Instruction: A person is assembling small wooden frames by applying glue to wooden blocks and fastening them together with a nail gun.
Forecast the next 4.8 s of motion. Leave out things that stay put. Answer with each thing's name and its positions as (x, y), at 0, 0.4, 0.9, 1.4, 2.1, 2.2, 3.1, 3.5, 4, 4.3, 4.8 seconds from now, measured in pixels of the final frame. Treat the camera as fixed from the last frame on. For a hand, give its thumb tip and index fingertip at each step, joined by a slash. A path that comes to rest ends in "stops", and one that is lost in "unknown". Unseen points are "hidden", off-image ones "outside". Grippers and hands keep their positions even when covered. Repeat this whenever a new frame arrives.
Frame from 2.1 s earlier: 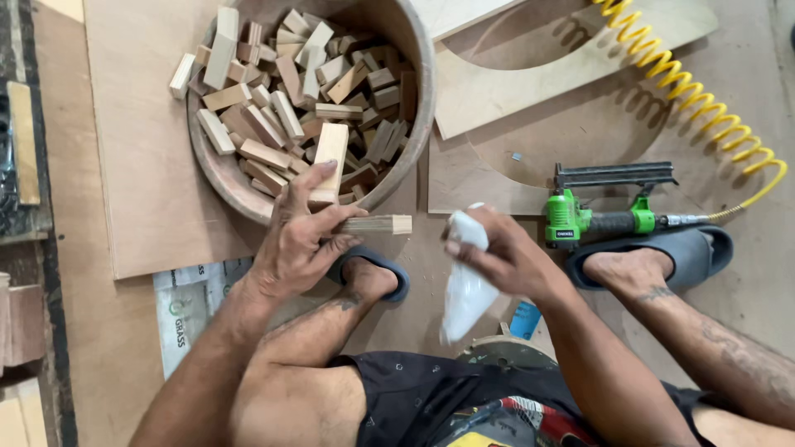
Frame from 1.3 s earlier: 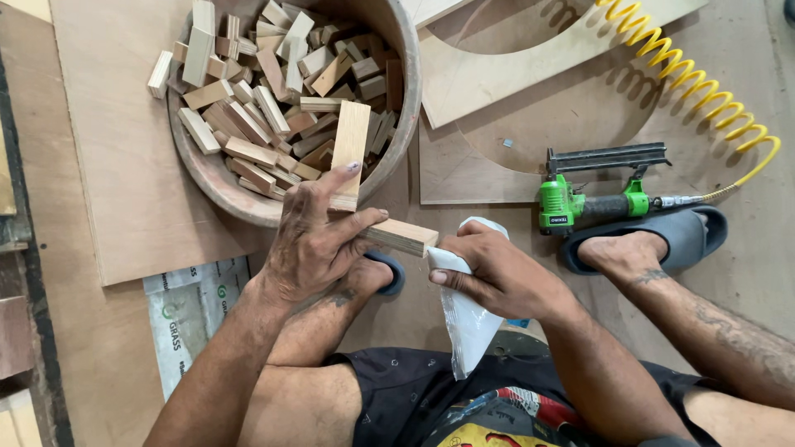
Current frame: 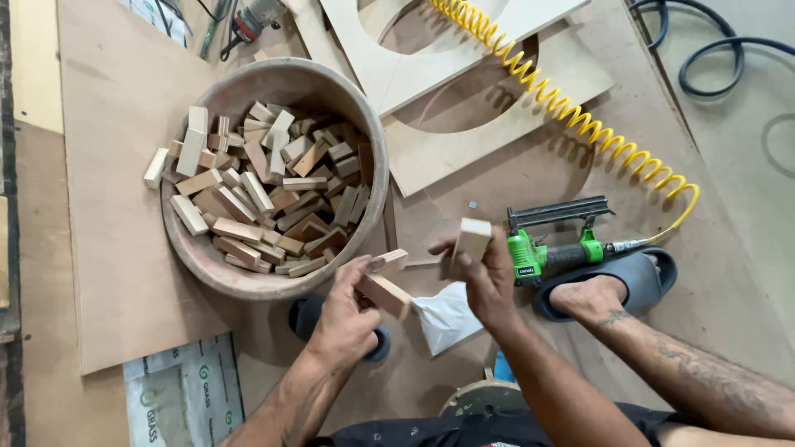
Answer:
small wooden frame assembly: (383, 279) (385, 292) (389, 292) (405, 289) (408, 273) (414, 261) (445, 250) stops
small plywood block: (471, 242) (449, 252) (435, 274) (438, 278) (432, 268) (433, 256) (454, 246) hidden hidden hidden hidden
left hand: (375, 311)/(382, 260) (375, 274)/(375, 250) (375, 281)/(379, 252) (401, 297)/(398, 259) (413, 292)/(402, 255) (423, 270)/(414, 243) (452, 258)/(448, 237) (451, 257)/(448, 239) (448, 259)/(445, 240) stops
right hand: (462, 254)/(460, 238) (454, 267)/(442, 237) (436, 286)/(430, 267) (436, 291)/(433, 275) (435, 280)/(432, 259) (438, 262)/(434, 238) (455, 253)/(449, 238) (452, 258)/(455, 236) (452, 261)/(455, 235) (450, 258)/(447, 236) (451, 257)/(447, 236)

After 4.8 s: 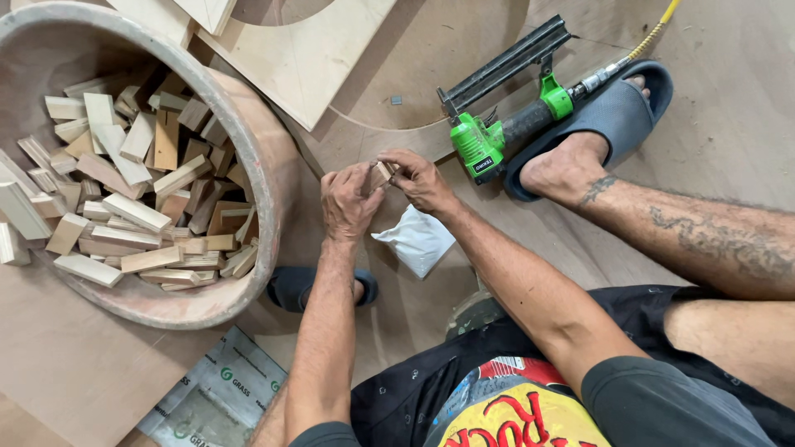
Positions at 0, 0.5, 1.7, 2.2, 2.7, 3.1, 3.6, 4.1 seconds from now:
green pneumatic nail gun: (513, 117) (513, 117) (513, 117) (501, 112) (424, 149) (388, 154) (384, 151) (390, 156)
left hand: (383, 187)/(373, 165) (382, 188)/(374, 164) (387, 179)/(375, 160) (382, 188)/(369, 139) (368, 178)/(372, 136) (389, 166)/(380, 131) (382, 166)/(378, 131) (381, 166)/(381, 128)
right hand: (391, 177)/(375, 155) (393, 177)/(375, 155) (446, 151)/(437, 131) (525, 135)/(485, 95) (463, 160)/(480, 139) (426, 163)/(443, 145) stops

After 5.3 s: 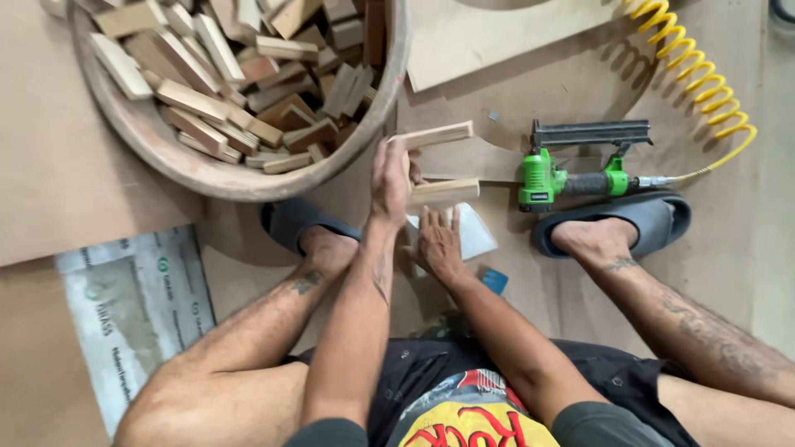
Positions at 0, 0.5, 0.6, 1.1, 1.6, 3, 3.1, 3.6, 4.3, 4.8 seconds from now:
white plastic glue bag: (467, 233) (458, 227) (466, 227) (474, 296) (476, 298) (499, 282) (498, 281) (476, 249) stops
small wooden frame assembly: (425, 165) (388, 168) (380, 165) (372, 171) (375, 174) (396, 210) (396, 211) (422, 211) (476, 166) (471, 168)
small plywood block: (435, 134) (385, 141) (378, 140) (379, 151) (383, 154) (428, 192) (426, 191) (440, 193) (493, 163) (487, 167)
left hand: (400, 138)/(409, 138) (335, 140)/(376, 140) (327, 141)/(364, 133) (325, 144)/(361, 126) (328, 143)/(364, 124) (390, 150)/(413, 151) (387, 150)/(412, 152) (418, 163)/(437, 184) (373, 118)/(381, 119) (239, 73)/(207, 64)
right hand: (404, 250)/(425, 210) (456, 212)/(461, 199) (453, 203)/(464, 209) (429, 260)/(449, 263) (432, 262)/(448, 266) (460, 243)/(479, 245) (461, 242)/(481, 242) (448, 235)/(461, 199) (472, 171)/(482, 146) (468, 185)/(490, 145)

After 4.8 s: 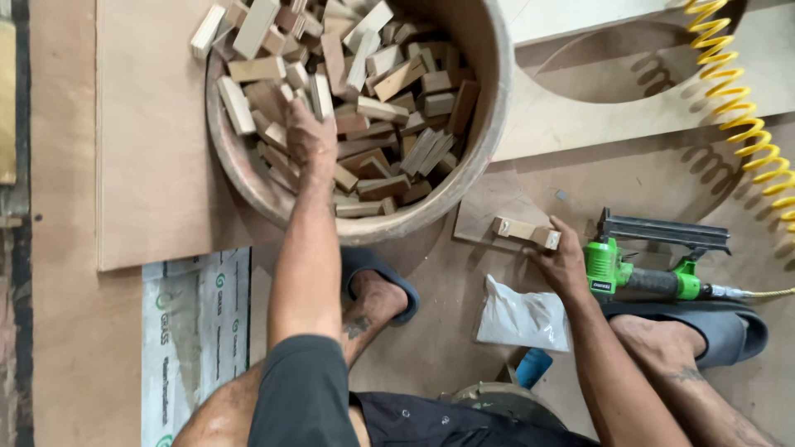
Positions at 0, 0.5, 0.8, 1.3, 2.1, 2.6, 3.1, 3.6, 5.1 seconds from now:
small wooden frame assembly: (525, 232) (511, 222) (511, 222) (500, 228) (495, 231) (495, 230) (495, 231) (498, 229) (493, 225)
small plywood block: (298, 99) (484, 150) (553, 229) (544, 232) (544, 233) (545, 232) (545, 233) (548, 232) (544, 227)
left hand: (330, 115)/(304, 104) (494, 174)/(504, 153) (561, 246)/(554, 216) (539, 246)/(550, 221) (539, 244)/(551, 223) (538, 243)/(548, 224) (539, 247)/(546, 225) (545, 243)/(544, 222) (540, 240)/(547, 219)
right hand: (525, 252)/(553, 216) (550, 251)/(576, 222) (550, 259)/(569, 232) (538, 251)/(552, 226) (538, 252)/(550, 225) (540, 254)/(551, 226) (540, 252)/(551, 226) (539, 256)/(553, 234) (535, 250)/(555, 223)

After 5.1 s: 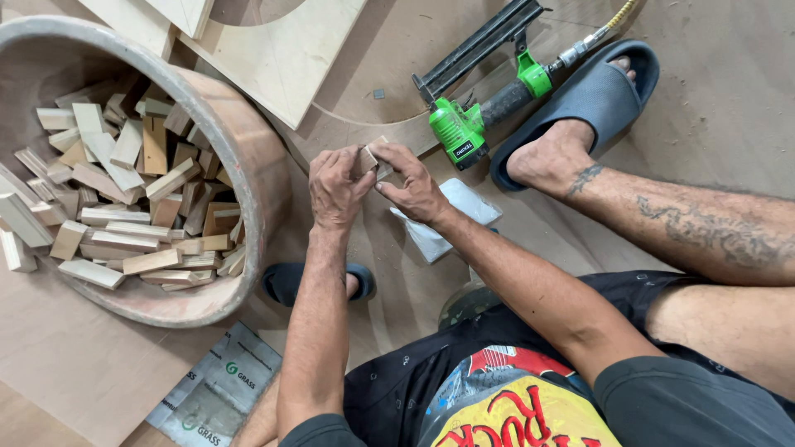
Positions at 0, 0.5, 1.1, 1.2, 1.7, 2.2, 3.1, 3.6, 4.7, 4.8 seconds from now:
green pneumatic nail gun: (491, 96) (491, 96) (479, 101) (456, 113) (365, 139) (365, 143) (498, 83) (500, 94) stops
small wooden frame assembly: (373, 161) (374, 153) (375, 159) (377, 158) (385, 139) (389, 142) (374, 146) (363, 181) (353, 242) (355, 242)
left hand: (375, 170)/(362, 149) (375, 165)/(361, 147) (383, 159)/(369, 149) (387, 159)/(371, 152) (395, 142)/(379, 137) (393, 140)/(383, 140) (379, 152)/(365, 150) (327, 170)/(332, 193) (352, 250)/(329, 221) (351, 249)/(329, 220)
right hand: (376, 183)/(369, 147) (449, 138)/(435, 108) (495, 114)/(465, 94) (485, 125)/(469, 100) (412, 149)/(433, 129) (406, 152)/(417, 132) (523, 103)/(482, 70) (395, 200)/(358, 188) (372, 254)/(338, 230) (370, 253)/(338, 228)

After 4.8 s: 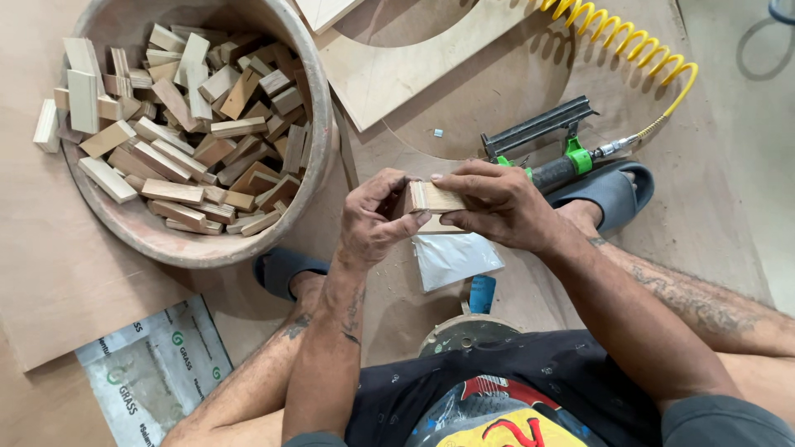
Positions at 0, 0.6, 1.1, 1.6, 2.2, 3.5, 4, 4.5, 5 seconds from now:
green pneumatic nail gun: (544, 160) (544, 160) (544, 160) (544, 160) (544, 160) (544, 160) (535, 164) (435, 165) (426, 170)
small wooden frame assembly: (435, 205) (424, 201) (426, 200) (425, 198) (421, 191) (419, 180) hidden hidden hidden
left hand: (428, 211)/(418, 182) (425, 209)/(413, 180) (433, 206)/(422, 179) (431, 205)/(418, 176) (423, 194)/(415, 170) (420, 200)/(409, 146) (415, 191)/(413, 142) (426, 178)/(420, 142) (423, 172)/(431, 146)
right hand: (443, 219)/(432, 185) (431, 208)/(417, 185) (438, 207)/(430, 197) (438, 201)/(431, 199) (430, 200)/(430, 193) (452, 209)/(442, 181) (558, 206)/(526, 155) (481, 183)/(489, 175) (470, 182)/(475, 168)

